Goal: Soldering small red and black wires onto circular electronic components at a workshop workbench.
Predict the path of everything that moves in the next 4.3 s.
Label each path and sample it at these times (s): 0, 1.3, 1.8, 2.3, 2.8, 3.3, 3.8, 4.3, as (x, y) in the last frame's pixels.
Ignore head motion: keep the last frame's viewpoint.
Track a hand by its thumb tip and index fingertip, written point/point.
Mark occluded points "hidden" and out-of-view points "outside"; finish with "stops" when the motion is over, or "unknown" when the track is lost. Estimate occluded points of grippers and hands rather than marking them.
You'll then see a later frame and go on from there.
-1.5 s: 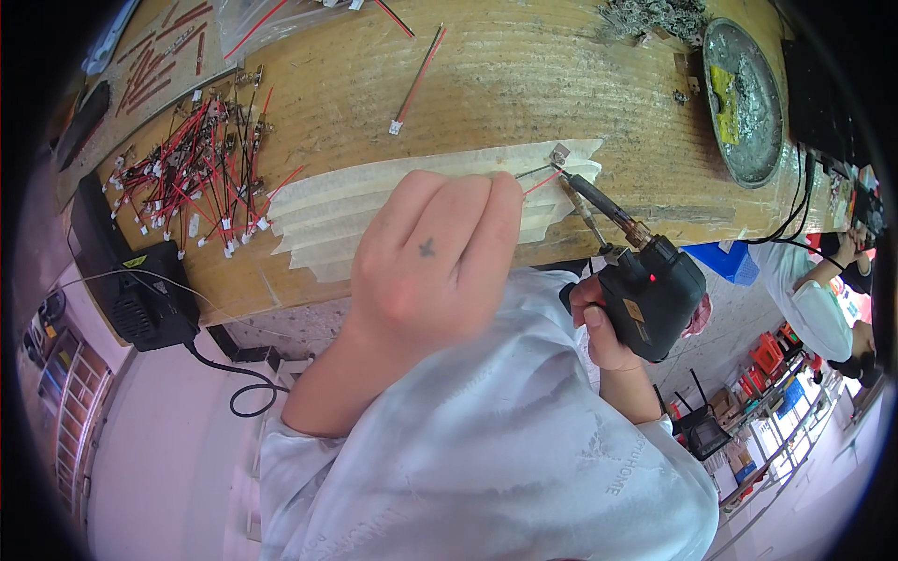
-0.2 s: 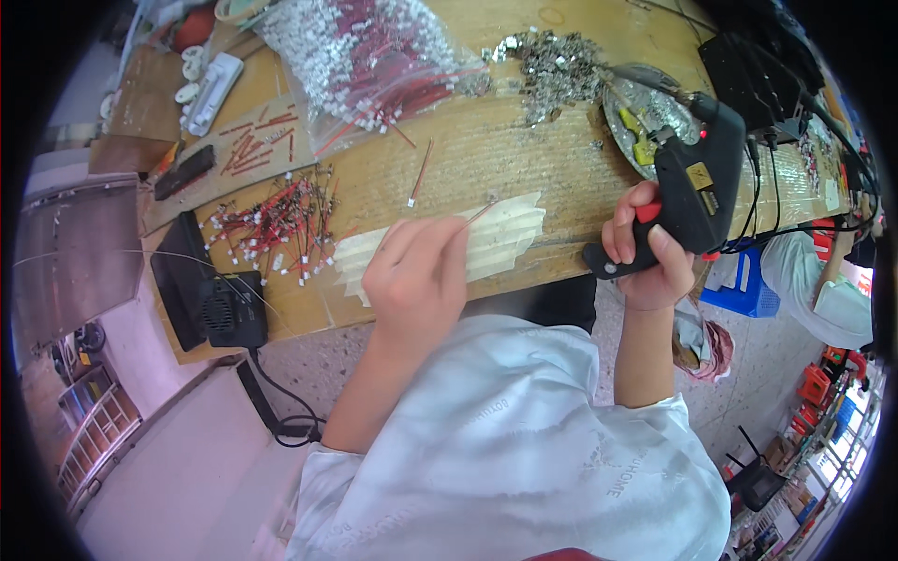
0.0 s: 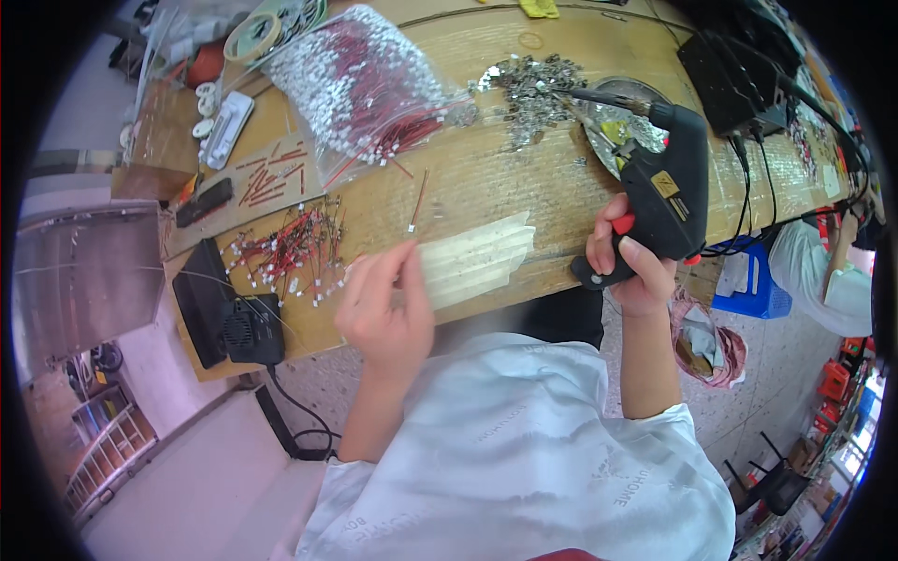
black soldering gun: (665, 189) (672, 189) (667, 184) (662, 182) (663, 181) (652, 202) (621, 212) (609, 216)
red and black wire with white connector: (418, 201) (418, 201) (418, 201) (418, 201) (418, 201) (516, 251) (545, 277) (532, 277)
left hand: (407, 252)/(403, 245) (559, 154)/(560, 142) (514, 188)/(507, 181) (496, 229)/(490, 225) (413, 215)/(399, 214) (491, 271)/(490, 272) (527, 283)/(520, 277) (497, 280)/(505, 270)
right hand: (624, 242)/(607, 201) (626, 229)/(615, 195) (622, 226)/(613, 195) (619, 225)/(603, 191) (622, 226)/(606, 191) (572, 257)/(586, 219) (546, 273)/(562, 232) (529, 283)/(534, 240)

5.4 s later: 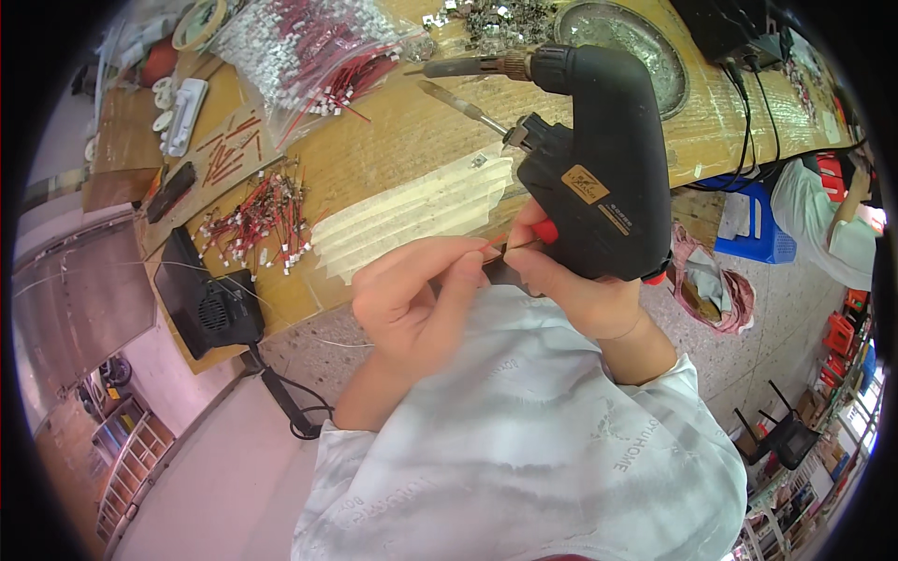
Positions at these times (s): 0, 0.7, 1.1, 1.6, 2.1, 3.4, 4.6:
black soldering gun: (600, 175) (601, 164) (680, 124) (677, 115) (678, 118) (676, 114) (680, 256)
red and black wire with white connector: (502, 252) (489, 229) (446, 201) (442, 196) stops
left hand: (475, 260)/(481, 253) (474, 234)/(442, 269) (442, 201)/(430, 218) (441, 200)/(431, 212) (437, 196)/(429, 208) (440, 194)/(432, 198) (437, 193)/(439, 189)
right hand: (508, 264)/(516, 217) (519, 242)/(522, 201) (622, 174)/(607, 127) (639, 175)/(609, 120) (638, 175)/(606, 122) (645, 171)/(610, 115) (584, 288)/(591, 261)

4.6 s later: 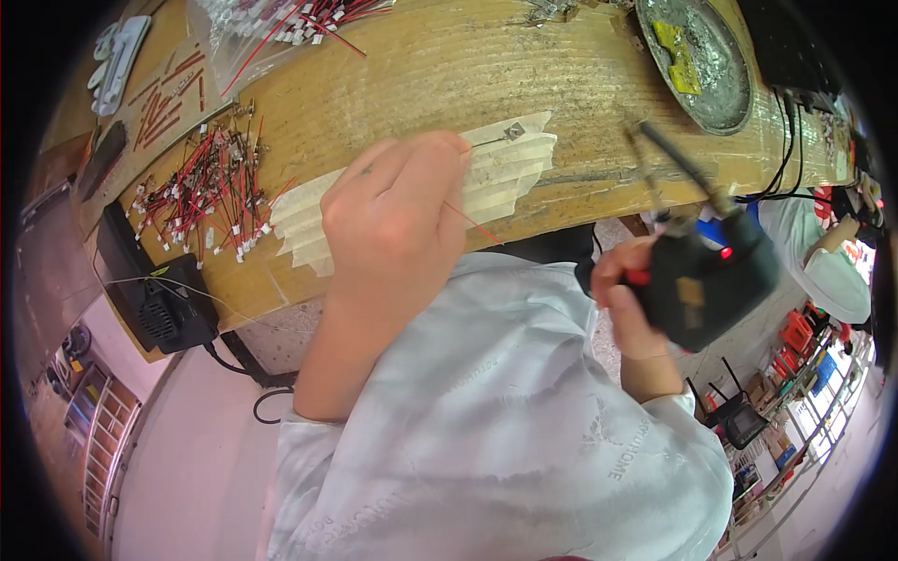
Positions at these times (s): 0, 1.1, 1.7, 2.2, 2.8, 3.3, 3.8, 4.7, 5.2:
black soldering gun: (706, 280) (615, 278) (606, 280) (623, 281) (613, 275) (610, 274) (613, 273) (614, 273) (607, 273)
left hand: (448, 161)/(455, 159) (438, 176)/(457, 163) (458, 155)/(438, 182) (446, 165)/(456, 158) (441, 176)/(456, 164) (444, 174)/(455, 164) (441, 178)/(457, 163) (459, 157)/(440, 180) (459, 156)/(440, 180)
right hand: (599, 290)/(610, 261) (553, 315)/(576, 254) (576, 276)/(571, 259) (565, 293)/(581, 256) (565, 291)/(576, 255) (564, 287)/(574, 254) stops

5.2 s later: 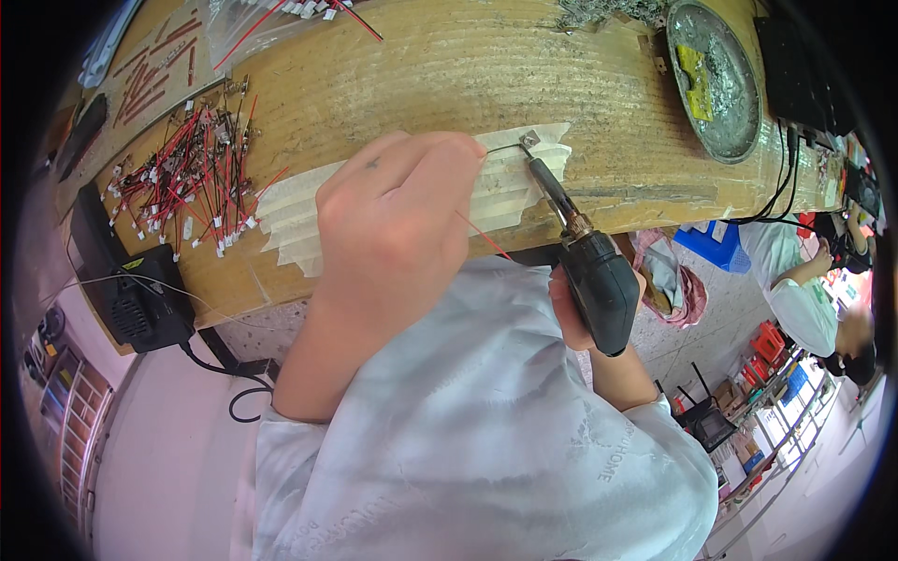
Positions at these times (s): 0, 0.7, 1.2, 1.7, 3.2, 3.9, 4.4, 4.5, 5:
black soldering gun: (598, 285) (600, 284) (608, 284) (622, 287) (618, 280) (610, 278) (606, 278) (606, 277) (619, 286)
left hand: (466, 157)/(446, 182) (468, 158)/(449, 179) (467, 157)/(456, 172) (468, 156)/(450, 176) (466, 157)/(447, 181) (445, 184)/(466, 164) stops
right hand: (555, 290)/(565, 262) (557, 287)/(564, 264) (556, 290)/(562, 270) (555, 309)/(560, 280) (557, 299)/(561, 273) (550, 296)/(560, 271) (546, 295)/(556, 268) (546, 295)/(555, 270) (562, 296)/(566, 274)

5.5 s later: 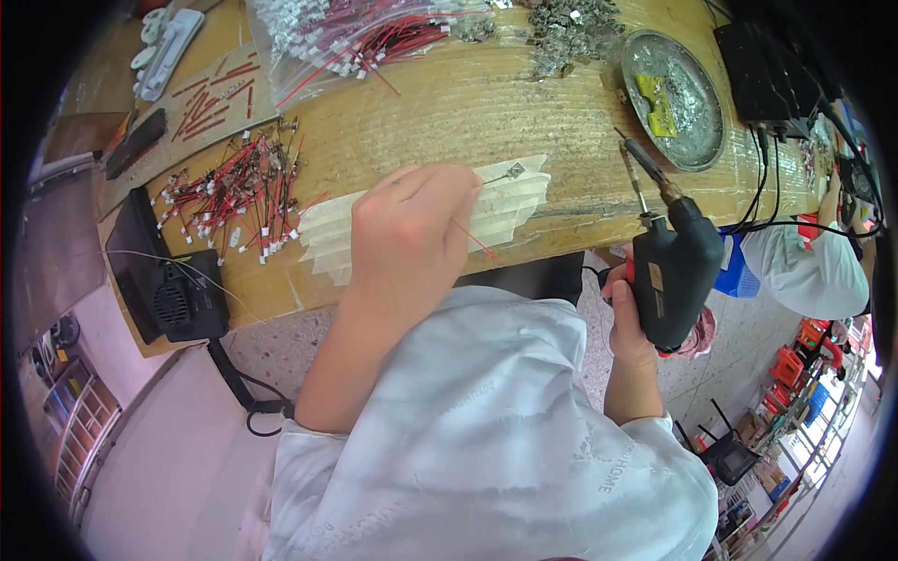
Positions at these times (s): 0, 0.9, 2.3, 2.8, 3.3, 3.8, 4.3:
black soldering gun: (675, 273) (650, 249) (520, 188) stops
left hand: (466, 194)/(465, 193) (287, 256)/(227, 199) (578, 333)/(589, 310) (653, 494)/(675, 500) (569, 417)/(610, 403) (567, 383)/(583, 360) (570, 383)/(582, 356)
right hand: (607, 281)/(621, 259) (604, 267)/(631, 238) (564, 359)/(541, 358) (592, 522)/(597, 508) (506, 444)/(497, 419) (496, 342)/(498, 318) (525, 325)/(559, 310)

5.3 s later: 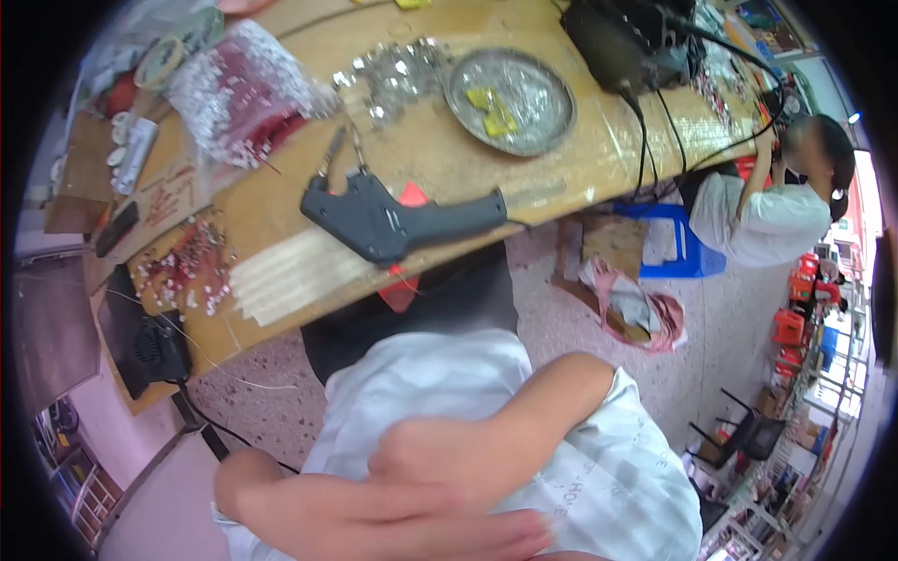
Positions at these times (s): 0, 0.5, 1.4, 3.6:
black soldering gun: (373, 219) (373, 219) (373, 219) (414, 187)
left hand: (474, 559)/(539, 546) outside outside/(443, 554) (340, 360)/(334, 357)
right hand: outside (461, 340)/(473, 330) (430, 422)/(425, 396) (465, 234)/(442, 167)

